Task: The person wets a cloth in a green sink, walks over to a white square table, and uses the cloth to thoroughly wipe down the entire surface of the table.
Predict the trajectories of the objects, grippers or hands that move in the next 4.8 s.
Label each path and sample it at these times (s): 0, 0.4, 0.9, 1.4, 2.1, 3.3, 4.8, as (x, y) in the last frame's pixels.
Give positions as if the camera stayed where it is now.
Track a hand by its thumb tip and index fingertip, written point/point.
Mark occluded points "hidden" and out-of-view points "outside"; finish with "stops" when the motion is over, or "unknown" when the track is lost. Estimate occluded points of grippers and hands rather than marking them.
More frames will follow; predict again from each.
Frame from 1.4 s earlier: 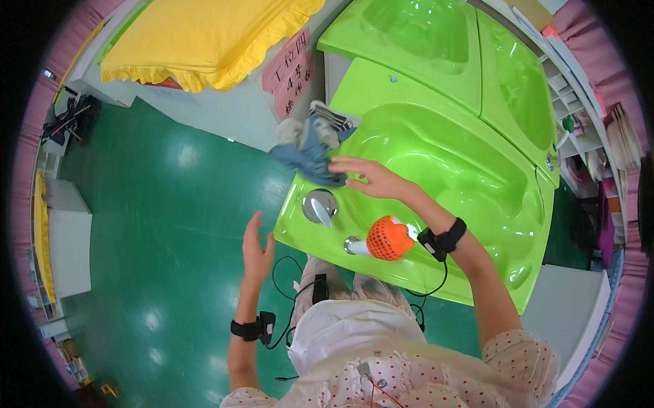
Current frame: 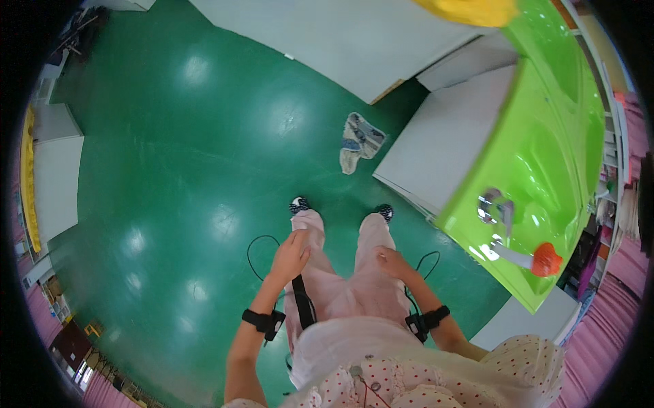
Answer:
blue and gray patterned cloth: (360, 141) (360, 141) (330, 128) (190, 314) (626, 201) (525, 179) (531, 140)
left hand: (304, 253)/(302, 236) (263, 269)/(259, 261) (258, 276)/(247, 260) (229, 248)/(221, 211) (583, 102)/(614, 103) (479, 220)/(502, 224) (514, 118)/(529, 121)
right hand: (375, 264)/(374, 254) (354, 182)/(358, 179) (342, 181)/(343, 170) (237, 284)/(210, 251) (600, 276)/(613, 273) (486, 216)/(490, 225) (466, 243)/(477, 259)

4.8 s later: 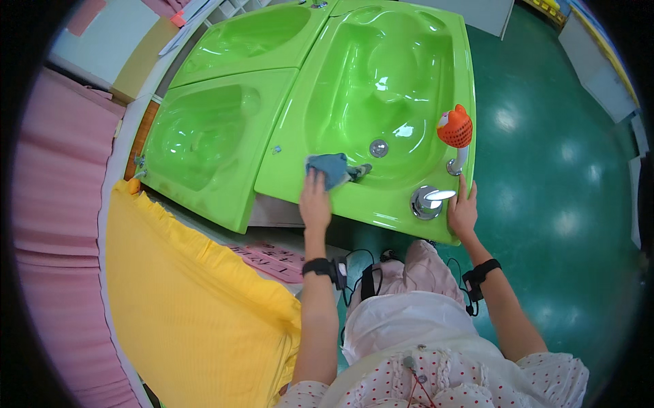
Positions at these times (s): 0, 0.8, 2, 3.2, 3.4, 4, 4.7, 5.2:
blue and gray patterned cloth: (332, 169) (319, 209) (607, 191) (600, 104) (587, 78) (563, 21) outside (550, 2)
left hand: (321, 188)/(312, 170) (353, 234)/(344, 240) (609, 221)/(607, 200) (597, 89)/(596, 88) (593, 74)/(592, 70) (575, 27)/(575, 26) unknown
right hand: (453, 196)/(463, 176) (446, 200)/(455, 179) (602, 216)/(605, 203) (596, 102)/(593, 103) (587, 85)/(585, 85) (563, 24)/(557, 22) outside outside

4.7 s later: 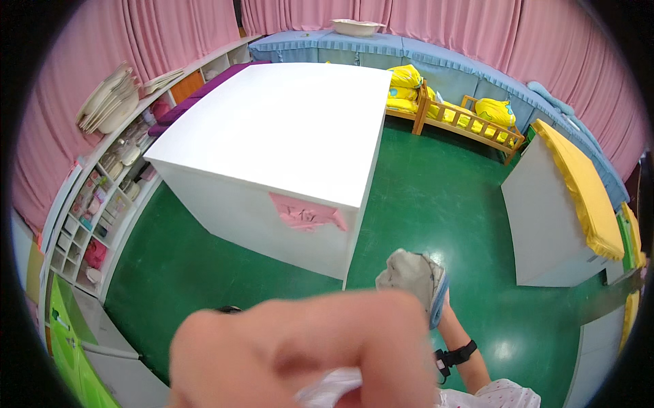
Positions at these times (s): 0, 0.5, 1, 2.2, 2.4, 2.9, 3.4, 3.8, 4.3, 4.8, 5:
blue and gray patterned cloth: (414, 282) (474, 229) (455, 202) (354, 168) (354, 167) (359, 167) (362, 168) (360, 170) (342, 164) (377, 134) (370, 162)
left hand: (420, 383)/(466, 382) (514, 161)/(531, 158) (504, 130)/(520, 115) (343, 195)/(341, 181) (345, 193)/(342, 188) (389, 203)/(386, 201) (378, 211)/(369, 203) (369, 217)/(354, 206) (366, 221)/(342, 206) (351, 217)/(333, 222) (350, 223)/(332, 226)
right hand: (428, 275)/(419, 263) (459, 226)/(461, 214) (459, 189)/(451, 186) (386, 175)/(381, 170) (382, 168)/(379, 164) (376, 184)/(369, 168) (401, 164)/(395, 167) (381, 196)/(366, 191) (356, 152)/(346, 147) (387, 153)/(377, 146) (385, 191)/(367, 189)

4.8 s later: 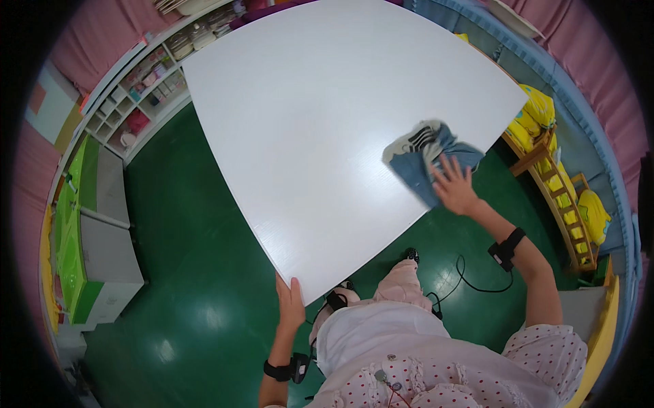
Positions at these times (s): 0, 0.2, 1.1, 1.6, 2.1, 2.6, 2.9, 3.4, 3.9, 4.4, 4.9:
blue and gray patterned cloth: (429, 160) (374, 213) (320, 152) (413, 125) (478, 112) (423, 151) (393, 207) (323, 217) (271, 157) (386, 79) (498, 100)
left hand: (296, 279)/(280, 264) (297, 280)/(280, 264) (292, 289)/(278, 276) (287, 288)/(263, 287) (369, 213)/(352, 194) (379, 207)/(356, 187) (391, 219)/(364, 205) (398, 214)/(356, 198) (365, 234)/(335, 218) (366, 228)/(340, 212) (430, 176)/(414, 156)
right hand: (426, 198)/(418, 178) (364, 272)/(339, 256) (329, 138)/(319, 126) unknown

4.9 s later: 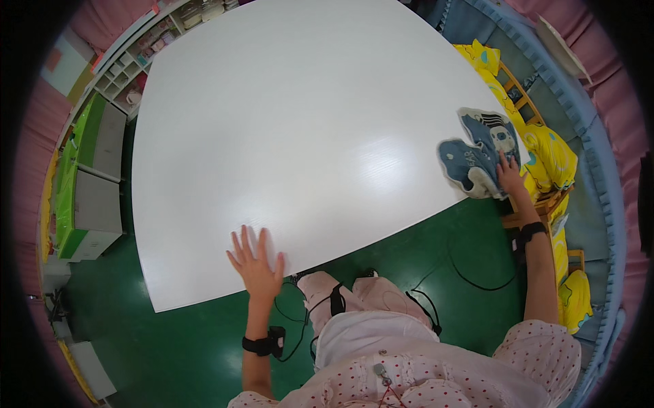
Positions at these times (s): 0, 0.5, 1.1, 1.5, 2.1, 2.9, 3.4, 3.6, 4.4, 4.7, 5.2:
blue and gray patterned cloth: (480, 153) (320, 185) (475, 122) (493, 143) (464, 111) (466, 161) (448, 120) (420, 61) (438, 80) (451, 132) (342, 5)
left hand: (272, 256)/(255, 232) (268, 260)/(256, 238) (293, 250)/(276, 232) (433, 194)/(430, 172) (421, 195)/(413, 174) (492, 186)/(476, 199) (499, 199)/(485, 213) (497, 196)/(485, 211) (500, 187)/(501, 206) (502, 182)/(501, 201) (505, 187)/(506, 203)
right hand: (491, 169)/(493, 151) (309, 247)/(287, 212) (482, 137)/(478, 123) (481, 173)/(479, 148) (479, 127)/(466, 111) (491, 181)/(476, 181) (458, 114)/(443, 104) (434, 58)/(425, 46) (467, 87)/(468, 95) (460, 120)/(458, 131) (354, 20)/(341, 14)

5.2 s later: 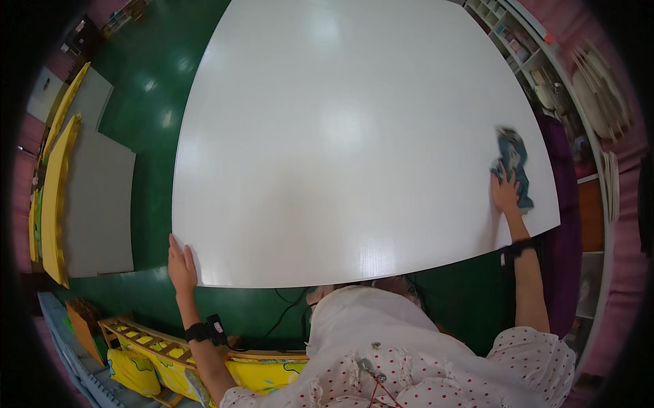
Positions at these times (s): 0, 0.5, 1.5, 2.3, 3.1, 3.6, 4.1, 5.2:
blue and gray patterned cloth: (512, 168) (287, 226) (346, 203) (237, 206) (504, 148) (377, 120) (230, 193) (533, 149)
left hand: (182, 248)/(168, 235) (179, 245)/(169, 231) (180, 241)/(167, 233) (237, 261)/(218, 244) (237, 255)/(222, 244) (241, 250)/(223, 239) (249, 254)/(222, 239) (242, 261)/(222, 242)
right hand: (488, 181)/(499, 168) (300, 286)/(285, 266) (321, 268)/(315, 236) (243, 238)/(227, 229) (492, 158)/(498, 147) (351, 169)/(335, 139) (237, 224)/(217, 222) (528, 151)/(535, 147)

